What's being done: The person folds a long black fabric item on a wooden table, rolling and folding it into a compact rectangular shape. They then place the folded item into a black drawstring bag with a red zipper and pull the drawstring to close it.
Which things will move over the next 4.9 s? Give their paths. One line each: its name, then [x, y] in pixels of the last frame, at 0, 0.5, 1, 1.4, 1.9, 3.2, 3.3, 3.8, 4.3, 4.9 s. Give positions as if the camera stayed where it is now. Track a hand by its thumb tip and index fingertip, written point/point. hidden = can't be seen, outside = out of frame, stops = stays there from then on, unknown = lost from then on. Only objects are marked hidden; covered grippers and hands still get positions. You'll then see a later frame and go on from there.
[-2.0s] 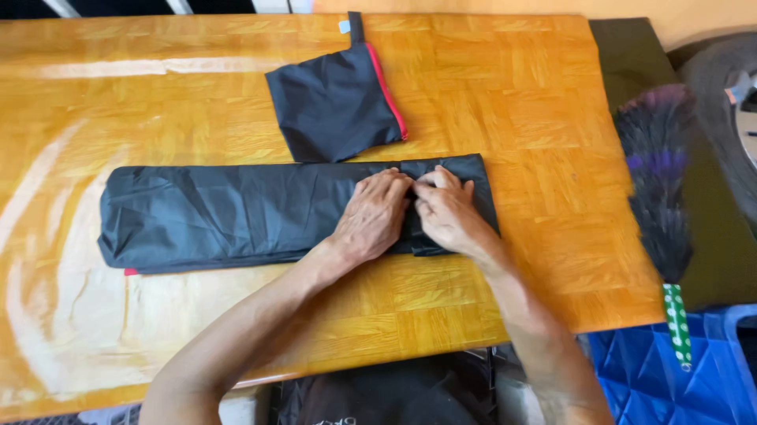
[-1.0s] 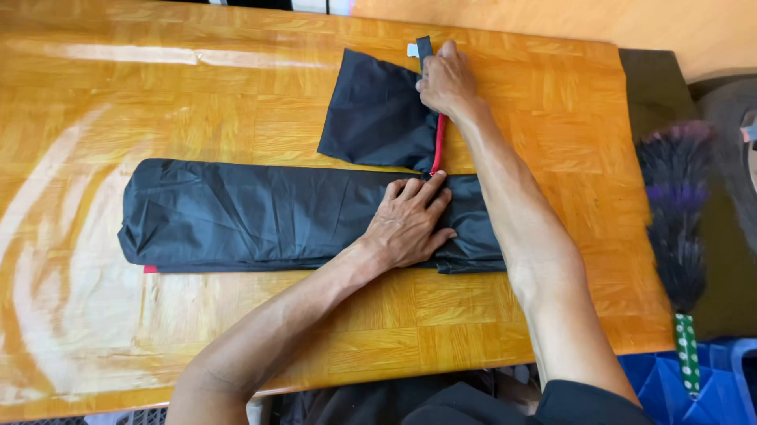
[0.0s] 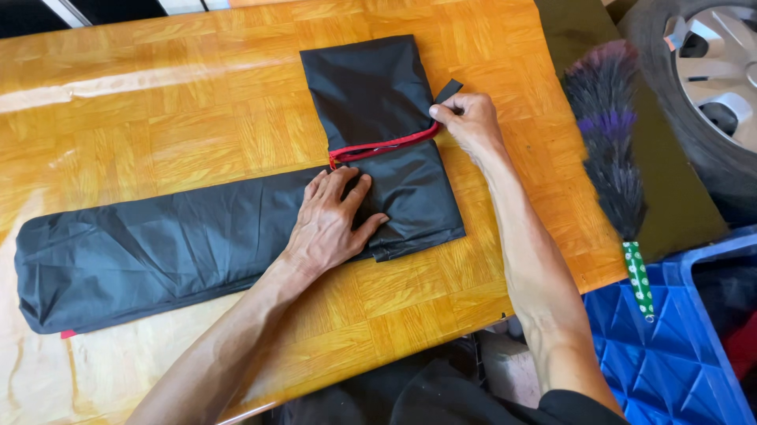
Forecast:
left hand: [382, 218]/[368, 179] [382, 217]/[365, 180] [373, 215]/[357, 172] [367, 213]/[358, 179] [352, 194]/[356, 162] [347, 210]/[349, 187] [347, 211]/[349, 185] [343, 210]/[344, 183] [340, 207]/[327, 164] [341, 212]/[322, 159]
right hand: [435, 108]/[435, 111] [432, 138]/[421, 137] [423, 144]/[421, 138] [414, 150]/[421, 137] [355, 215]/[371, 170] [351, 223]/[371, 172] [379, 197]/[401, 152] [427, 140]/[412, 123] [415, 154]/[416, 143] [356, 169]/[387, 157]

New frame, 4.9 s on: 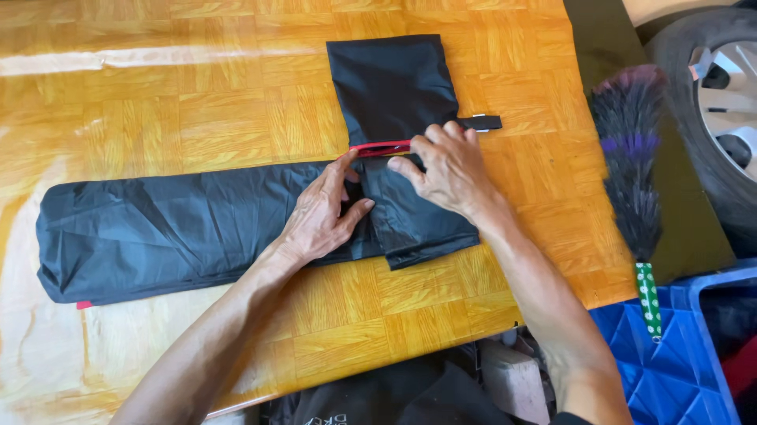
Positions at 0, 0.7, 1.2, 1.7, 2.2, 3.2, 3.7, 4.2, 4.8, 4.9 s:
long black folded fabric: [260, 221] [282, 217] [309, 214] [307, 216] [307, 216] [290, 217] [253, 223] stops
left hand: [369, 206]/[355, 151] [384, 242]/[416, 209] [441, 204]/[433, 183] [446, 212]/[455, 166] [448, 217]/[456, 173] [446, 218]/[449, 180] [353, 109]/[366, 130] [375, 179]/[365, 133] [369, 188]/[355, 139] [371, 186]/[353, 138]
right hand: [387, 164]/[417, 156] [490, 105]/[472, 124] [527, 119]/[518, 130] [625, 220]/[537, 188] [459, 210]/[494, 190] [461, 214]/[467, 206] [451, 229]/[445, 200] [450, 245]/[438, 211] [390, 216]/[405, 172] [413, 189]/[416, 162]

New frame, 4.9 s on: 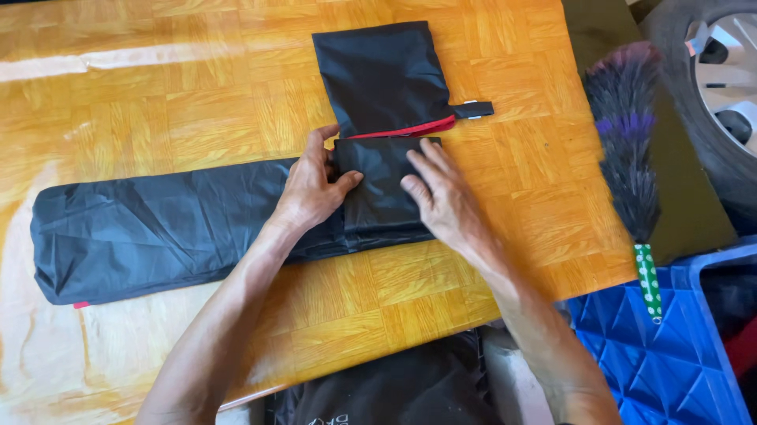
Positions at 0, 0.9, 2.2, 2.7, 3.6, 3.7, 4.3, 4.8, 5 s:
long black folded fabric: [242, 217] [255, 214] [251, 208] [248, 214] [250, 211] [248, 211] [248, 216] [248, 217] [272, 215]
left hand: [361, 179]/[342, 130] [353, 177]/[321, 138] [342, 162]/[346, 134] [374, 198]/[372, 173] [378, 211]/[373, 173] [378, 210]/[373, 172] [371, 223]/[364, 167] [372, 224]/[364, 166] [388, 222]/[379, 165]
right hand: [404, 180]/[406, 153] [437, 127]/[433, 123] [373, 209]/[384, 161] [461, 120]/[451, 108] [387, 180]/[395, 141] [385, 180]/[394, 141] [389, 179]/[407, 135] [427, 147]/[428, 154] [440, 146]/[441, 155]

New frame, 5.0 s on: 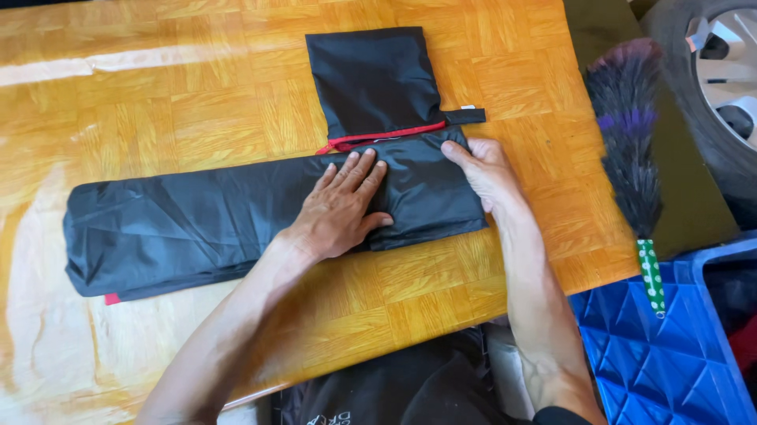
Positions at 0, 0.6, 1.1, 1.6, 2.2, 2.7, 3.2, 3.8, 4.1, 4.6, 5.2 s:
long black folded fabric: [277, 215] [301, 212] [300, 212] [294, 211] [282, 211] [250, 225] [288, 211] [239, 222] [242, 224] [244, 224] [234, 222]
left hand: [392, 220]/[383, 164] [400, 218]/[391, 166] [400, 220]/[386, 178] [387, 215]/[384, 176] [384, 194]/[383, 176] [325, 138]/[330, 163] [351, 137]/[365, 152] [335, 146]/[364, 162] [319, 140]/[352, 148] [320, 181]/[299, 176] [289, 185]/[280, 175]
right hand: [442, 145]/[444, 153] [507, 143]/[481, 156] [405, 220]/[428, 200] [401, 221]/[430, 208] [398, 212]/[410, 225] [384, 229]/[385, 202] [409, 222]/[423, 212] [372, 227]/[366, 181] [366, 230]/[354, 209] [354, 226]/[349, 215] [353, 137]/[349, 138]

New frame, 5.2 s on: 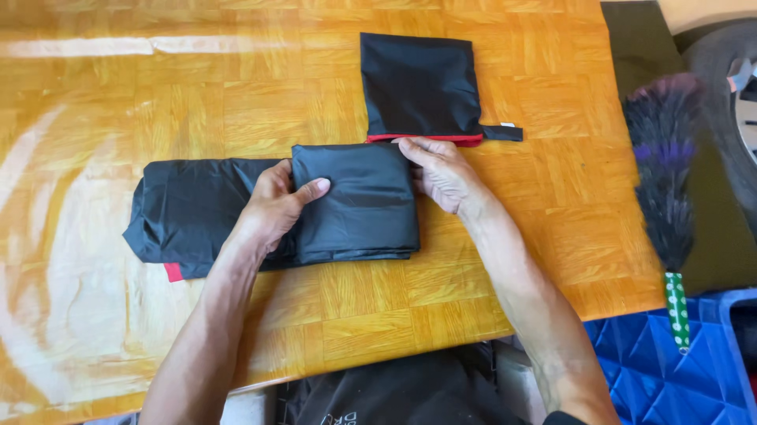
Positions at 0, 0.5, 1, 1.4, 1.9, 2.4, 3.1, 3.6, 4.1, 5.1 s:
black pouch with red zipper: [421, 89] [421, 89] [421, 89] [421, 89] [421, 89] [421, 89] [421, 89] [403, 81] [345, 93] [362, 70]
left hand: [333, 180]/[323, 169] [329, 180]/[318, 168] [318, 180]/[303, 126] [321, 182]/[320, 144] [326, 199]/[330, 161] [339, 209]/[324, 162] [349, 223]/[323, 162] [347, 225]/[313, 173] [348, 237]/[314, 175] [338, 228]/[302, 172]
right hand: [397, 140]/[391, 141] [391, 147]/[392, 144] [394, 157]/[398, 168] [346, 198]/[374, 154] [342, 207]/[373, 160] [352, 210]/[382, 160] [354, 207]/[373, 160] [449, 141]/[444, 132] [406, 140]/[398, 137] [369, 151]/[382, 157]

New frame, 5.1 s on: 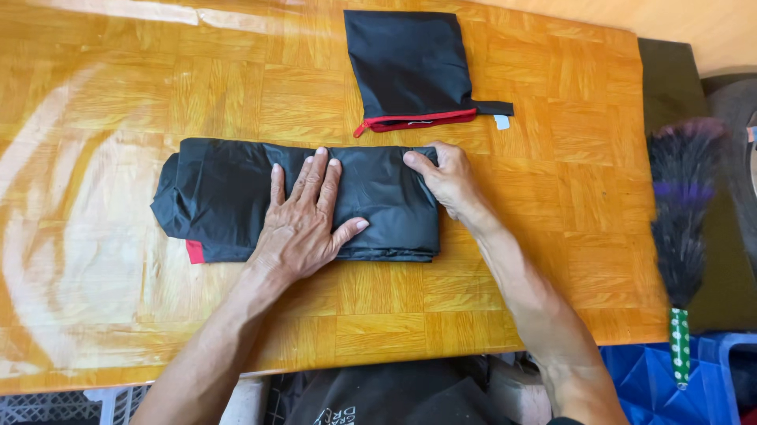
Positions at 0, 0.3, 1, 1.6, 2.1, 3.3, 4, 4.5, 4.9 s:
long black folded fabric: [298, 203] [297, 202] [307, 203] [311, 203] [369, 203] [409, 204] [399, 202] [383, 201] [380, 199]
left hand: [368, 223]/[337, 162] [372, 227]/[341, 165] [245, 249]/[161, 244] [309, 205]/[245, 191] [322, 236]/[325, 197] [394, 231]/[387, 204] [417, 229]/[417, 176] [418, 240]/[430, 186] [415, 241]/[423, 194]
right hand: [403, 150]/[414, 158] [374, 160]/[378, 132] [334, 187]/[341, 138] [332, 189]/[356, 142] [357, 188]/[363, 163] [492, 197]/[448, 151] [470, 192]/[438, 136] [403, 179]/[396, 125] [373, 175]/[374, 129]

